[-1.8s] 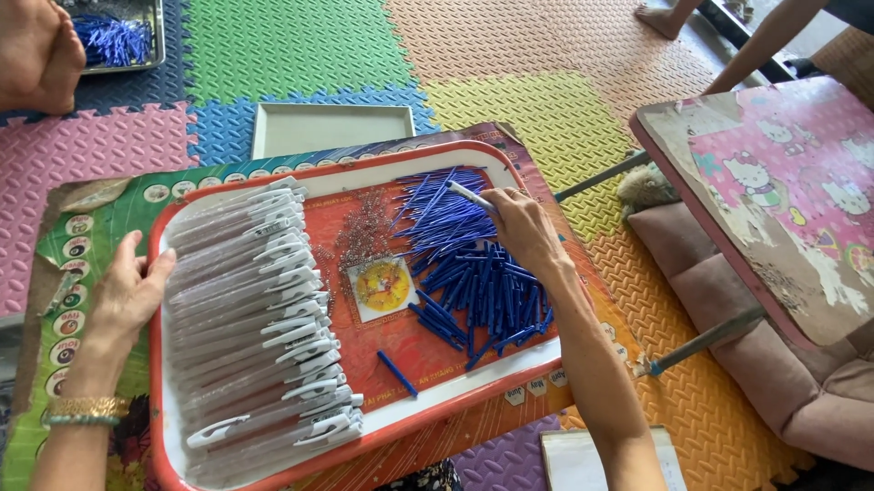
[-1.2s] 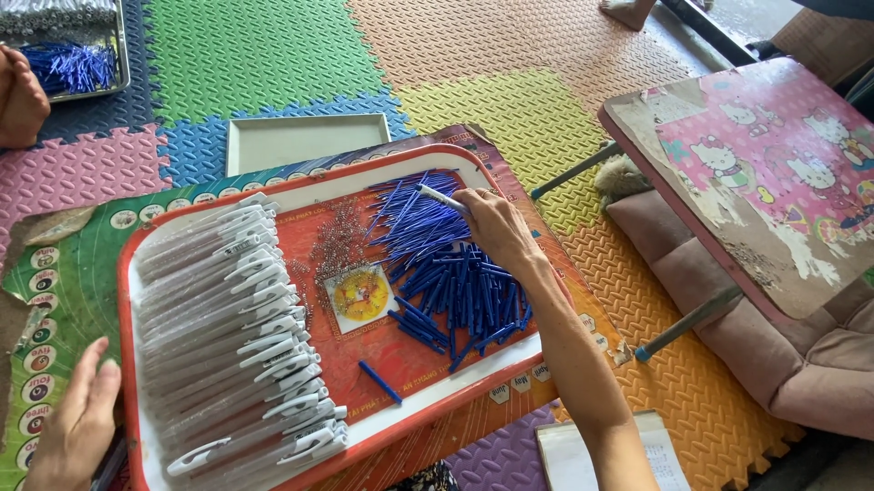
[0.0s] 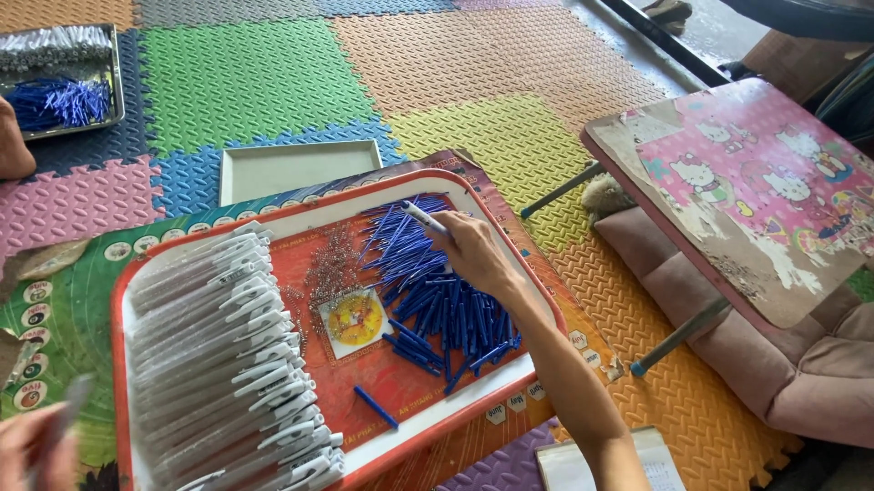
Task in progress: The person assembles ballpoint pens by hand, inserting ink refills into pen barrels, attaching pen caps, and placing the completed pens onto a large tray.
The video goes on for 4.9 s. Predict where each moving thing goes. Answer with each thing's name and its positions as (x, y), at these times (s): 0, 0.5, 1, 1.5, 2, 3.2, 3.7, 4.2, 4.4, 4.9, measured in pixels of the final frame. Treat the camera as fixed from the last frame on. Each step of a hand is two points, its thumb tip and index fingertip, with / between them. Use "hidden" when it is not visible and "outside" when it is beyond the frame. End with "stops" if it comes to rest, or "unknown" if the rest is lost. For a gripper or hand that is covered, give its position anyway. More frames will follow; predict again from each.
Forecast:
white and clear pen with blue button: (429, 222) (344, 287) (345, 306) (409, 284) (407, 288) (385, 410) (368, 258) (463, 202) (467, 249) (368, 244)
clear pen with white clip: (57, 430) (346, 364) (333, 360) (318, 364) (317, 355) (314, 358) (335, 388) (329, 422) (324, 377) (254, 281)
left hand: (73, 438)/(60, 406) (370, 403)/(385, 398) (348, 376)/(313, 322) (320, 361)/(324, 332) (326, 353)/(321, 316) (327, 353)/(320, 325) (350, 382)/(354, 332) (345, 407)/(351, 329) (339, 379)/(344, 331) (316, 290)/(322, 296)
right hand: (428, 231)/(430, 232) (332, 326)/(300, 315) (330, 330)/(325, 307) (391, 282)/(361, 312) (344, 324)/(352, 312) (322, 368)/(323, 374) (346, 308)/(341, 313) (447, 225)/(450, 253) (460, 275)/(470, 260) (347, 266)/(343, 289)

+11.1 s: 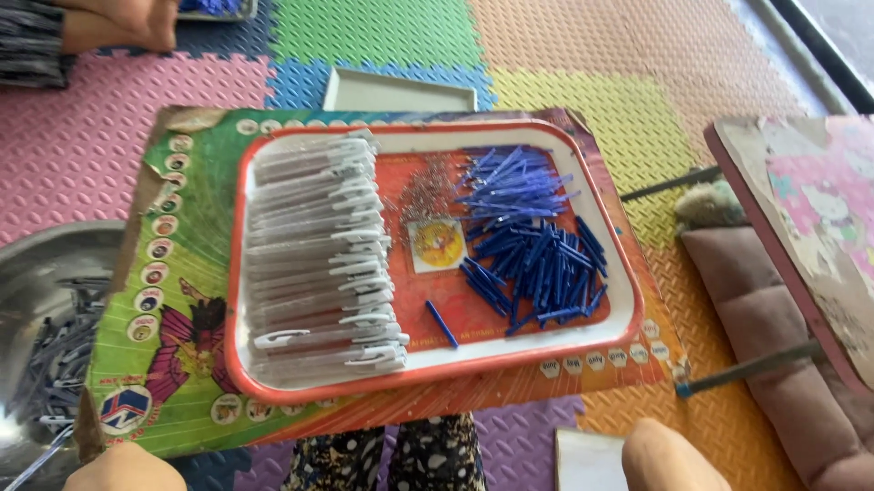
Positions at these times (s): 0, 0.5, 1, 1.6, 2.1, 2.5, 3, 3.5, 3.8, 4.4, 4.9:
bunch of white and blue pens: hidden hidden hidden hidden hidden hidden hidden hidden (155, 416) (142, 403) (100, 390)

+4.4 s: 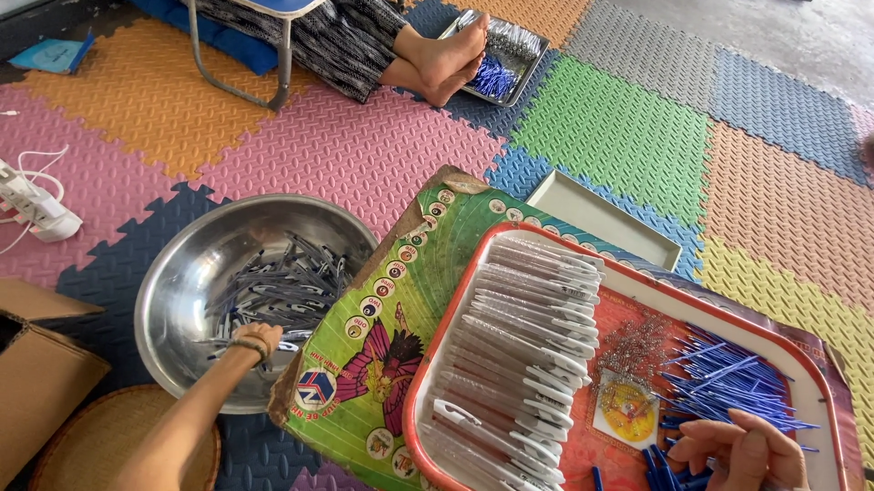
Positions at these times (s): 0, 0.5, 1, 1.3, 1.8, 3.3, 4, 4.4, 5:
white and clear pen with blue button: hidden (781, 467) (764, 442) (752, 433) (743, 417) (804, 442) (742, 464) (735, 455) (733, 459)
bunch of white and blue pens: (266, 341) (256, 315) (350, 307) (400, 311) (406, 319) (409, 336) stops
left hand: (268, 340)/(271, 345) (255, 335)/(265, 311) (364, 320)/(362, 311) (422, 315)/(414, 302) (431, 312)/(408, 304) (619, 401)/(637, 385) (598, 396)/(620, 371) (598, 407)/(620, 381) (600, 414)/(619, 386)
right hand: (756, 426)/(731, 417) (732, 403)/(713, 393) (713, 386)/(698, 378) (706, 382)/(688, 372) (698, 375)/(677, 365) (763, 413)/(694, 387) (632, 397)/(653, 396) (634, 399)/(649, 400) (634, 401)/(647, 408)

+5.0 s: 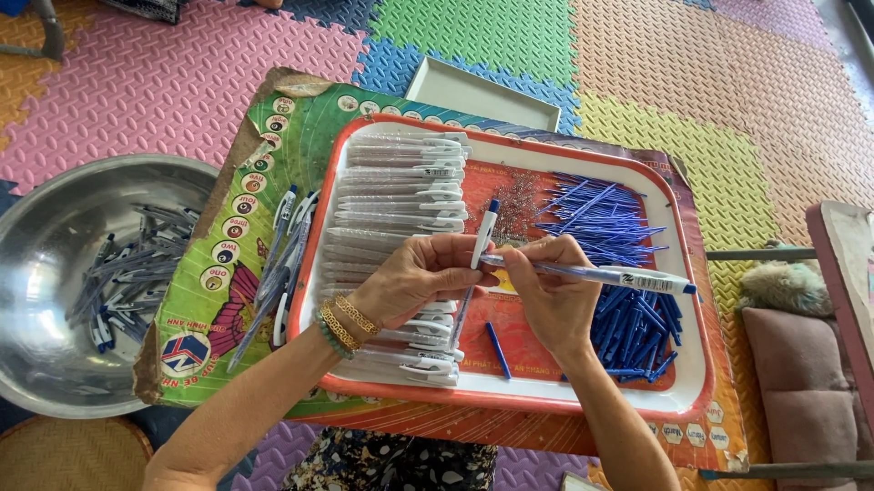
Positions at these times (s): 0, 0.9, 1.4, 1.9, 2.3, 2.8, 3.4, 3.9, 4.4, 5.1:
white and clear pen with blue button: (590, 274) (649, 262) (553, 204) (612, 169) (641, 200) (570, 216) (616, 205) (593, 227) (689, 289) (625, 218)
clear pen with white clip: (472, 273) (461, 274) (464, 326) (460, 342) (450, 331) (478, 241) (430, 177) (430, 192) (394, 171) (394, 166)
dark blue pen plunger: hidden hidden (512, 263) (549, 231) hidden hidden hidden hidden hidden hidden
thin blue ink refill: hidden hidden hidden hidden hidden hidden (528, 213) (557, 228) hidden hidden
left hand: (478, 277)/(493, 246) (472, 277)/(485, 236) (475, 325)/(509, 261) (475, 336)/(513, 271) (471, 319)/(499, 261) (481, 240)/(499, 241) (435, 194)/(452, 204) (430, 204)/(449, 210) (392, 184)/(406, 167) (394, 170)/(409, 163)
right hand: (504, 254)/(516, 257) (552, 236)/(528, 253) (523, 235)/(511, 253) (592, 185)/(571, 213) (625, 214)/(629, 218) (539, 220)/(504, 230) (572, 216)/(562, 224) (598, 236)/(594, 221) (665, 277)/(657, 289) (611, 208)/(601, 196)

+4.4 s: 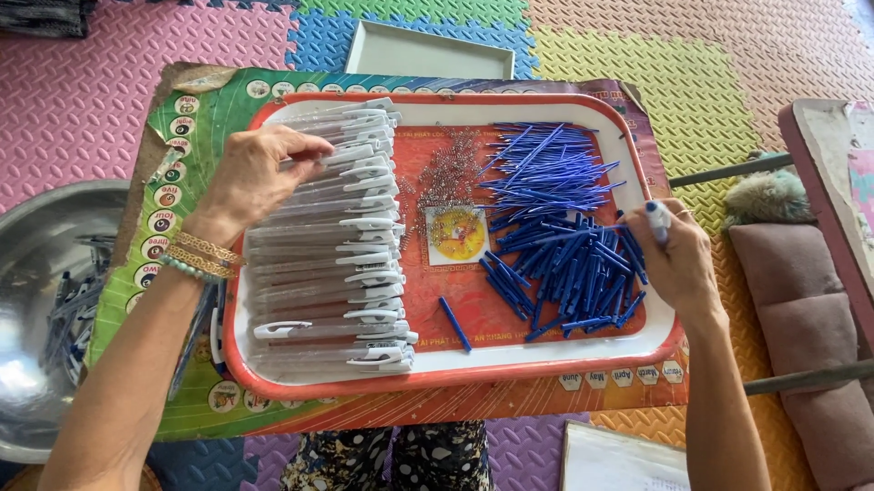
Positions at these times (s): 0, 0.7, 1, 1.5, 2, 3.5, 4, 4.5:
white and clear pen with blue button: (658, 225) (576, 162) (553, 148) (570, 157) (566, 156) (518, 238) (520, 238) (475, 308)
left hand: (322, 171)/(333, 150) (329, 154)/(343, 143) (343, 134)/(348, 122) (361, 122)/(357, 112) (196, 179)/(186, 142) (405, 243)/(421, 211) (410, 251)/(423, 211) (412, 253)/(421, 221)
right hand: (631, 217)/(626, 231) (559, 154)/(547, 143) (533, 143)/(517, 139) (545, 152)/(526, 150) (535, 151)/(518, 149) (429, 227)/(441, 221) (427, 229)/(444, 225) (413, 247)/(422, 255)

